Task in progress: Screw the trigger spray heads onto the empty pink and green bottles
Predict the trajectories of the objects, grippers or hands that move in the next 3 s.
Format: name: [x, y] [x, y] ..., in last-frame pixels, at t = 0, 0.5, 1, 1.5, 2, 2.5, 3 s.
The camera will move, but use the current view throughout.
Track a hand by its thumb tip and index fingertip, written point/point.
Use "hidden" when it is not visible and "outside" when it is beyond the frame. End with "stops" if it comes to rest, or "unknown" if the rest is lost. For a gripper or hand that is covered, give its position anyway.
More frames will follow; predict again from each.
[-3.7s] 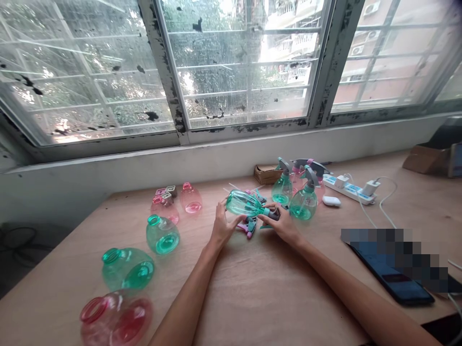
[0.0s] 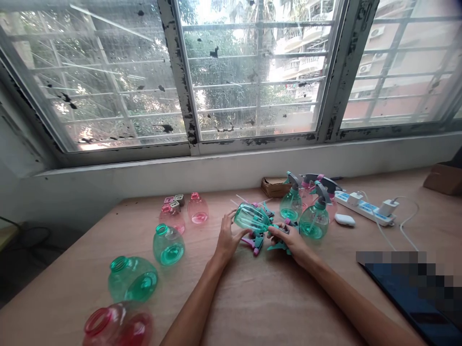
green plastic bottle: [250, 218] [249, 219] [248, 219] [249, 219] [247, 223] [243, 226] [243, 227]
green and grey trigger spray head: [282, 230] [280, 233] [279, 233] [281, 231] [278, 236] [273, 237] [275, 233]
left hand: [250, 229]/[240, 211] [248, 226]/[241, 212] [246, 225]/[240, 215] [246, 225]/[241, 215] [241, 221]/[239, 218] [238, 219]/[241, 215] [238, 217]/[240, 212]
right hand: [270, 227]/[272, 231] [267, 234]/[270, 227] [266, 235]/[271, 229] [268, 232]/[272, 230] [266, 237]/[267, 227] [260, 240]/[264, 233] [263, 233]/[266, 229]

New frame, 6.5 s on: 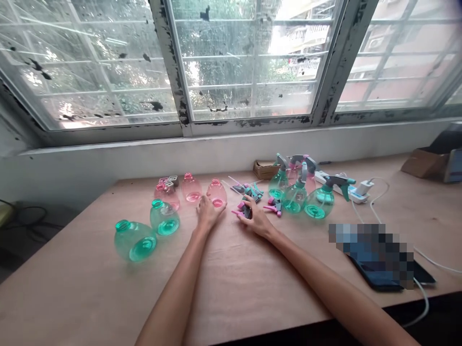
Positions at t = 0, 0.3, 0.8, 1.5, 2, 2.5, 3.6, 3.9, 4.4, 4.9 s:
pink plastic bottle: [217, 194] [210, 189] [205, 189] [221, 193] [225, 194] [226, 194] [224, 196] [226, 193] stops
pink and grey trigger spray head: [245, 210] [242, 200] [262, 191] [246, 202] [248, 200] [252, 199] [248, 201] [251, 199] stops
left hand: [225, 204]/[211, 193] [215, 197]/[204, 181] [207, 200]/[195, 184] [216, 203]/[218, 183] [220, 194]/[215, 192] [221, 194]/[216, 191] [223, 197]/[221, 192] [226, 202]/[219, 188] stops
right hand: [240, 216]/[241, 196] [242, 206]/[236, 193] [257, 190]/[256, 189] [240, 197]/[237, 197] [239, 200]/[242, 202] [240, 199]/[244, 203] [238, 203]/[241, 199] [241, 200]/[243, 201] [242, 199]/[245, 202] [243, 198]/[247, 205]

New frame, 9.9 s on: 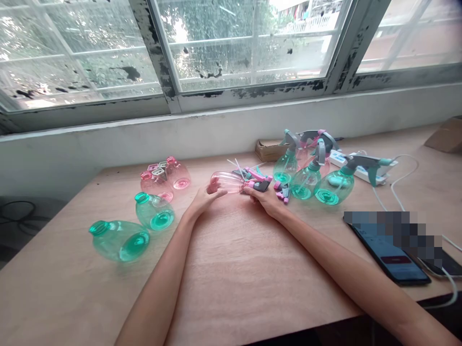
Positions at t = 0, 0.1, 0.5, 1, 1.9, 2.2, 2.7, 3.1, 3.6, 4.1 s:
left hand: [227, 191]/[223, 177] [228, 194]/[220, 173] [228, 192]/[223, 178] [227, 191]/[221, 176] [221, 184]/[220, 181] [224, 187]/[220, 177] [225, 189]/[221, 180] stops

